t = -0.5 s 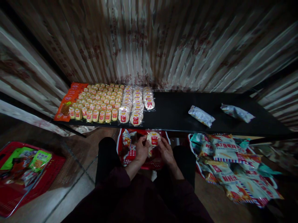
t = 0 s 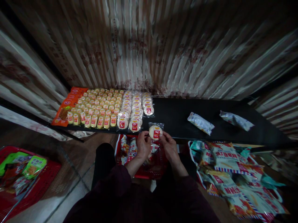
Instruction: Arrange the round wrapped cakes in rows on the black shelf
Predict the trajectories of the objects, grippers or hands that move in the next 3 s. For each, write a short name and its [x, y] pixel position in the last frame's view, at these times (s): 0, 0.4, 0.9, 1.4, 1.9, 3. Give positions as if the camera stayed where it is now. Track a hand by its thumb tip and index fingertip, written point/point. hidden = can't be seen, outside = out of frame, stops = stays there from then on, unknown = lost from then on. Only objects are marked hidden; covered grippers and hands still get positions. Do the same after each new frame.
round wrapped cake with red label: [156, 133] [155, 122] [152, 117] [149, 115] stops
left hand: [148, 138]/[150, 133] [152, 133]/[153, 123] [153, 130]/[153, 119] [152, 129]/[153, 118] stops
right hand: [160, 134]/[160, 131] [159, 123]/[158, 121] [157, 118]/[156, 116] [154, 116]/[153, 114] [153, 115]/[154, 111] [155, 118]/[156, 114]

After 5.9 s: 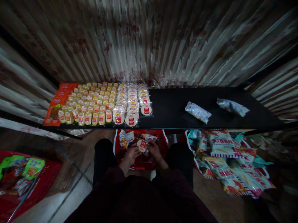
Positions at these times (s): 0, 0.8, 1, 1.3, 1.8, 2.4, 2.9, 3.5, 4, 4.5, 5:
round wrapped cake with red label: [142, 145] [144, 148] [146, 148] [147, 146] [149, 141] [148, 142] [153, 138] [156, 135] [156, 134] [154, 132] [150, 130]
left hand: [139, 148]/[138, 143] [138, 144]/[138, 144] [140, 143]/[140, 143] [143, 142]/[142, 141] [146, 142]/[144, 136] [147, 140]/[145, 135] [149, 137]/[150, 133] [152, 139]/[151, 131] [152, 136]/[149, 131] [152, 134]/[154, 132] [150, 132]/[150, 131]
right hand: [146, 143]/[147, 141] [148, 144]/[149, 146] [149, 144]/[150, 145] [150, 143]/[151, 143] [155, 141]/[156, 143] [153, 142]/[150, 139] [151, 141]/[153, 134] [161, 135]/[160, 131] [161, 133]/[160, 130] [157, 136]/[156, 129] [148, 140]/[148, 131]

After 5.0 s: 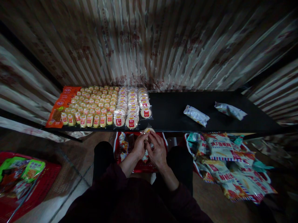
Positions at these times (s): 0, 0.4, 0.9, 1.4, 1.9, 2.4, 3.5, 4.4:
round wrapped cake with red label: [149, 133] [148, 132] [149, 128] [150, 121] [148, 117] [147, 117] [146, 114] [146, 114]
left hand: [149, 134]/[149, 133] [149, 132]/[148, 129] [150, 126]/[148, 123] [150, 130]/[145, 119] [150, 130]/[148, 118] [149, 131]/[148, 119] [146, 130]/[148, 119] [146, 130]/[148, 119]
right hand: [147, 142]/[147, 133] [154, 134]/[155, 129] [154, 127]/[154, 124] [155, 120]/[156, 119] [153, 117]/[153, 116] [152, 116]/[152, 115] [151, 114]/[151, 113] [151, 117]/[153, 113]

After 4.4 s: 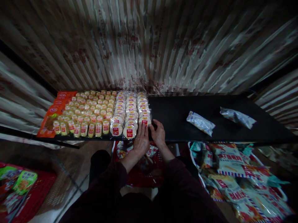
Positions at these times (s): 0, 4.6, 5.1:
left hand: [145, 139]/[147, 127] [141, 164]/[142, 167] [143, 165]/[142, 163]

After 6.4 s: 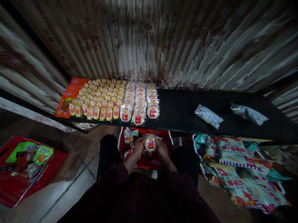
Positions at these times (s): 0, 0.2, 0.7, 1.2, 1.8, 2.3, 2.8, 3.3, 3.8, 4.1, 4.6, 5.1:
round wrapped cake with red label: [150, 144] [152, 143] [156, 140] [157, 139] [157, 137] [157, 135] [158, 134] [158, 132] [158, 131] stops
left hand: [146, 138]/[147, 139] [147, 137]/[148, 139] [153, 142]/[152, 139] [153, 142]/[154, 137] [153, 139]/[154, 135] [153, 137]/[154, 133] [154, 136]/[155, 132] [152, 134]/[154, 132] [153, 134]/[154, 130] [154, 136]/[154, 130] [154, 135]/[154, 129] [154, 133]/[154, 129]
right hand: [156, 138]/[153, 141] [157, 138]/[155, 140] [163, 136]/[159, 138] [163, 136]/[160, 136] [163, 135]/[161, 136] [161, 136]/[160, 134] [163, 135]/[161, 134] [165, 132]/[161, 133] [165, 131]/[161, 132] stops

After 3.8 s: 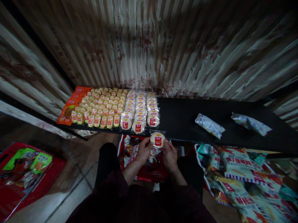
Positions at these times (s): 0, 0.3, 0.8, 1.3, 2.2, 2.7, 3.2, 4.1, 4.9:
right hand: [164, 140]/[161, 141] [165, 140]/[162, 140] [165, 140]/[162, 140] [165, 139]/[162, 139] [165, 138]/[163, 137] [164, 136]/[162, 135] stops

